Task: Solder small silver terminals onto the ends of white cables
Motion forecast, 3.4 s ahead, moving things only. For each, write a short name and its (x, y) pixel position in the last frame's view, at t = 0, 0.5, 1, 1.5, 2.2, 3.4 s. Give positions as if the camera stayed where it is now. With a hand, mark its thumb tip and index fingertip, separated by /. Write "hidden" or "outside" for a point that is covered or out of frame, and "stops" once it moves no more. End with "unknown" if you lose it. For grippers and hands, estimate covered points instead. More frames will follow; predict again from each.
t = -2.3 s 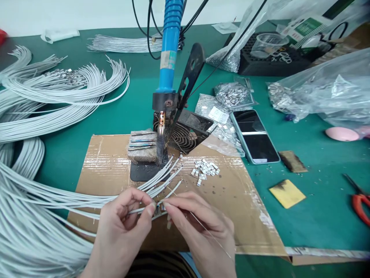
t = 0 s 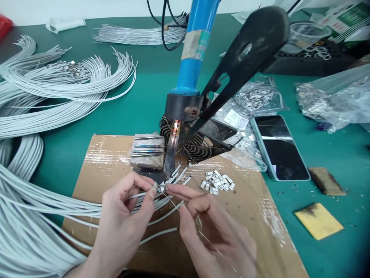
white cable: (138, 195) (141, 187) stops
thin solder wire: (205, 238) (212, 227) stops
left hand: (154, 189)/(153, 196) (160, 180)/(156, 185) (158, 181)/(157, 186) (157, 180)/(157, 186) (159, 181)/(156, 186) (161, 184)/(157, 188)
right hand: (183, 203)/(183, 225) (185, 195)/(189, 213) (187, 195)/(191, 216) (187, 195)/(191, 215) (185, 194)/(189, 214) (183, 192)/(188, 213)

